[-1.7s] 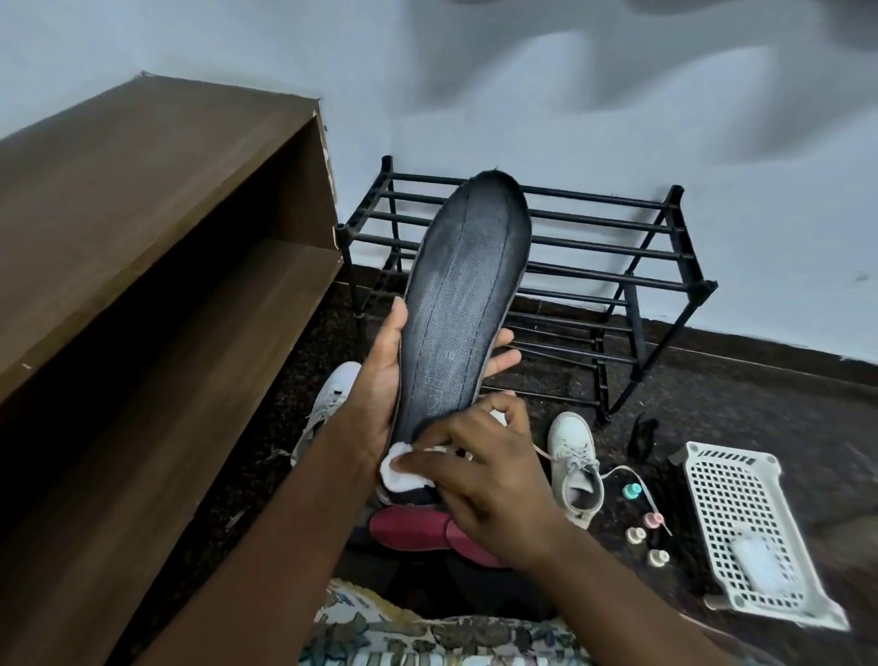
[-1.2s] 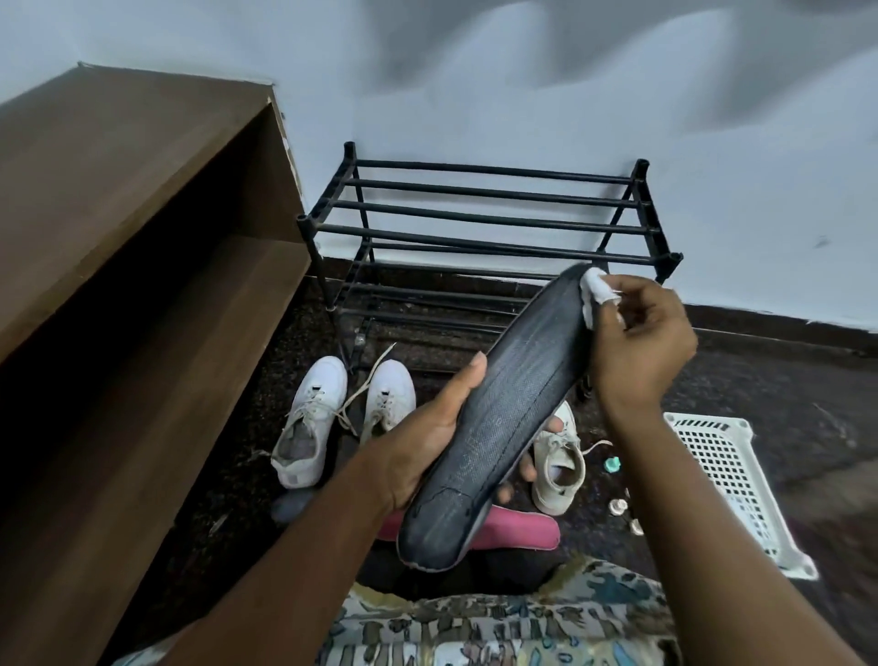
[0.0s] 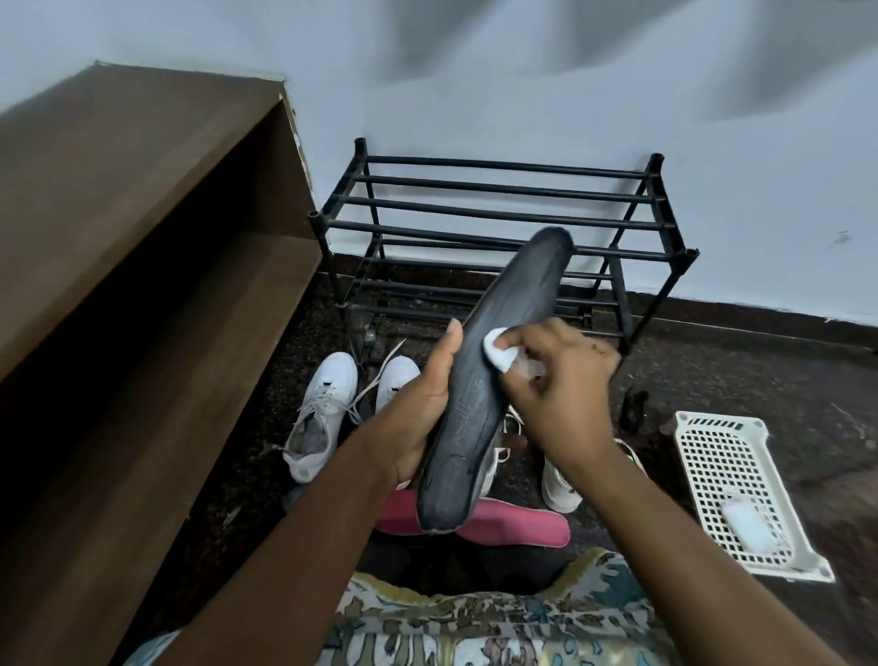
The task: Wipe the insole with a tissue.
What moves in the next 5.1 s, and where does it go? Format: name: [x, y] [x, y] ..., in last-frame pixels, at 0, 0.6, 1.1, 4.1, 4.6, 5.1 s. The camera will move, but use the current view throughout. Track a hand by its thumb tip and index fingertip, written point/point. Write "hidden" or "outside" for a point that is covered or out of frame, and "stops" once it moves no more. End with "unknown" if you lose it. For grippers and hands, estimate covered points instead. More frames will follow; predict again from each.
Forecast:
black insole: [483, 378] [395, 300] [471, 332] [252, 503] stops
crumpled white tissue: [501, 350] [413, 460] [484, 365] hidden hidden hidden
left hand: [465, 325]/[533, 374] [346, 287]/[447, 292] [428, 312]/[510, 333] unknown
right hand: [499, 360]/[489, 348] [422, 461]/[399, 457] [489, 373]/[481, 360] unknown

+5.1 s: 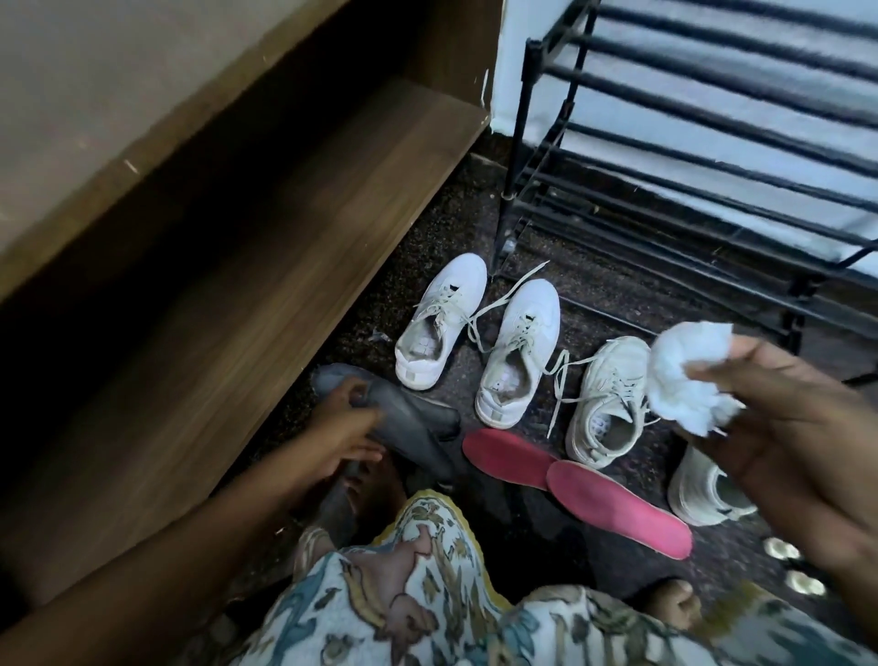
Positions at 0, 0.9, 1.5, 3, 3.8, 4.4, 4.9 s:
black insole: hidden outside outside outside hidden hidden [431, 446]
crumpled white tissue: hidden [865, 272] [769, 373] outside hidden hidden hidden

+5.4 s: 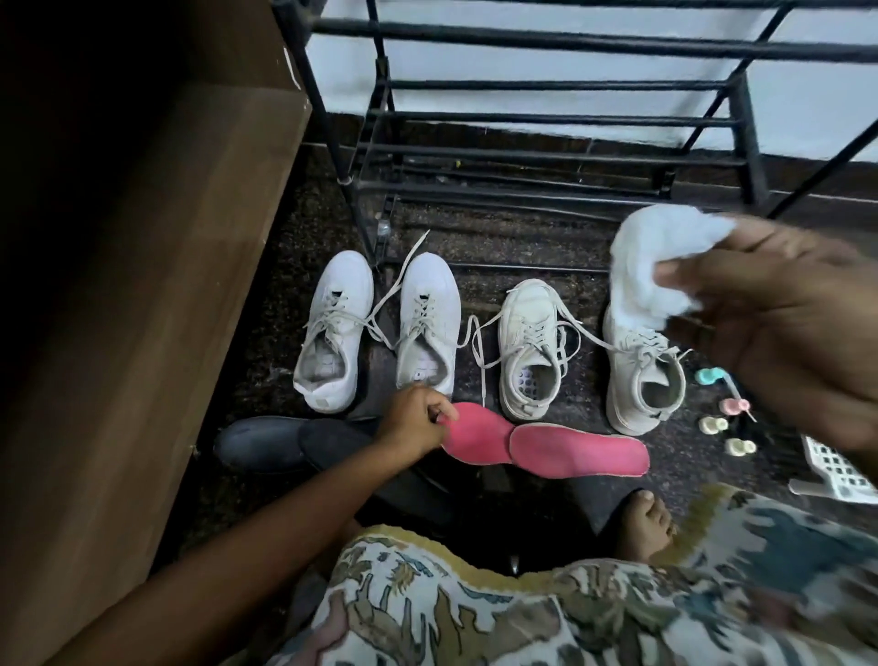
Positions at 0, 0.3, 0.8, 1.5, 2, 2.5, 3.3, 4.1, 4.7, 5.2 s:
pink insole: [468, 435] [494, 419] hidden hidden [718, 3] hidden hidden [447, 498] [454, 468] [454, 468]
crumpled white tissue: hidden [638, 245] [736, 225] [611, 195] [513, 531] [719, 241] outside [773, 255] [796, 262] [805, 265]

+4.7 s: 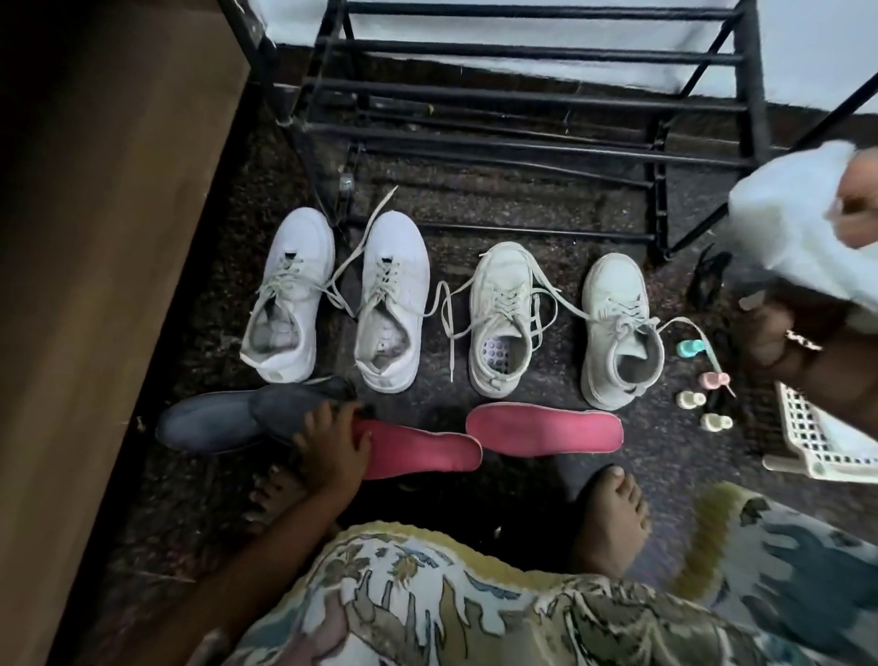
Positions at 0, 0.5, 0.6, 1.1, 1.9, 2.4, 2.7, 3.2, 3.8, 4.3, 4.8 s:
pink insole: [545, 430] [545, 430] [547, 427] [550, 424] hidden [638, 38] [569, 88] [841, 87] [847, 339] [718, 276] [719, 375]
crumpled white tissue: [795, 223] [802, 228] [796, 234] [674, 256] hidden [595, 143] [444, 323] [712, 187] outside hidden hidden
left hand: [369, 447]/[360, 419] [472, 433]/[464, 417] [501, 439]/[492, 426] [529, 421]/[528, 398] unknown

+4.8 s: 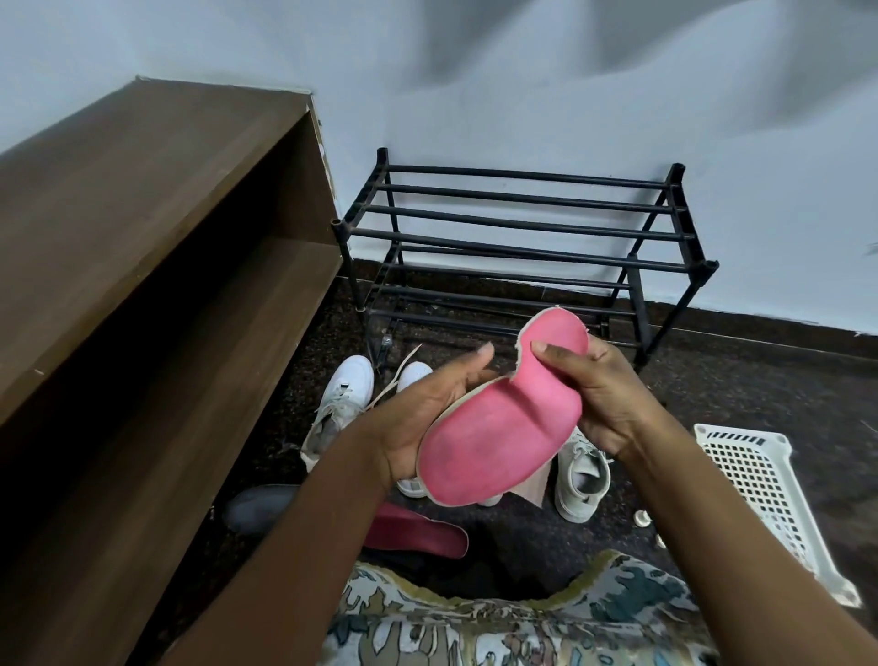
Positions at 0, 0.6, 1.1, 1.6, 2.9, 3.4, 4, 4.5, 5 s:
pink insole: [510, 416] [502, 424] [488, 401] [487, 428] [445, 412] [455, 448] [420, 404] [408, 373] [418, 346]
crumpled white tissue: hidden hidden [526, 358] [531, 341] [465, 428] [485, 335] [438, 427] [439, 418] [441, 419]
left hand: [493, 353]/[526, 391] [496, 435]/[528, 391] [511, 392]/[497, 345] [494, 360]/[490, 359] [412, 306]/[465, 292] [477, 331]/[524, 345] [391, 295]/[432, 275] [400, 293]/[466, 300] [419, 312]/[487, 328]
right hand: [529, 353]/[530, 343] [526, 342]/[531, 327] [482, 369]/[490, 344] [518, 335]/[506, 321] [463, 437]/[446, 423] [485, 346]/[478, 330] [432, 442]/[426, 421] [433, 421]/[432, 408] [435, 431]/[421, 417]

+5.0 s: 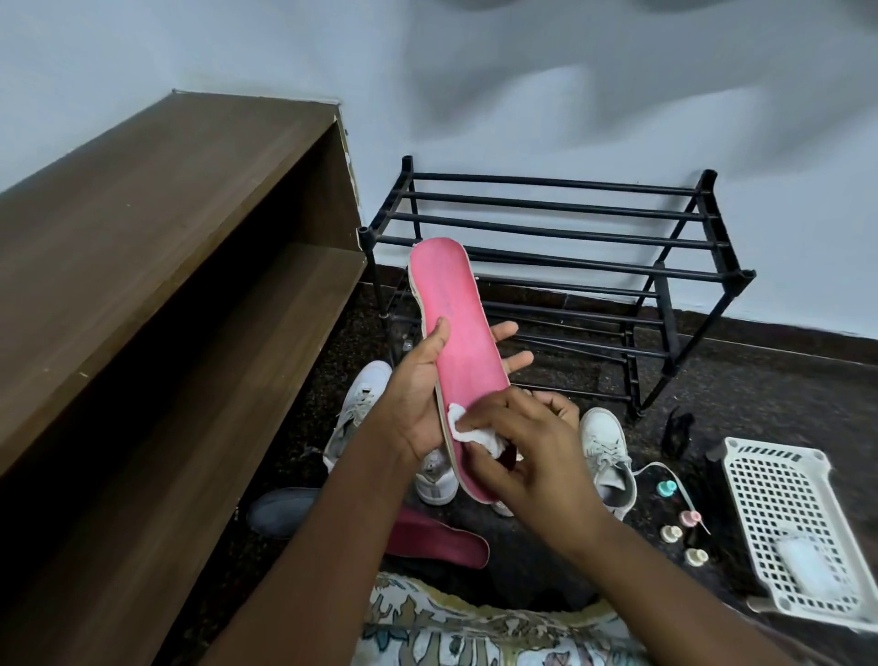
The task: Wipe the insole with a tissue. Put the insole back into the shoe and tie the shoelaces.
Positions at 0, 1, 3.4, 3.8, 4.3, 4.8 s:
pink insole: [462, 360] [459, 350] [494, 539] [505, 538] stops
crumpled white tissue: [473, 430] [483, 433] [554, 528] [682, 479] [835, 572] hidden
left hand: [449, 321]/[519, 338] [440, 319]/[508, 334] [435, 359]/[451, 352] [449, 363]/[465, 358] unknown
right hand: [468, 442]/[453, 428] [478, 445]/[464, 434] [555, 494]/[555, 492] [685, 473]/[691, 471] [839, 573]/[856, 584] [777, 484]/[792, 485]

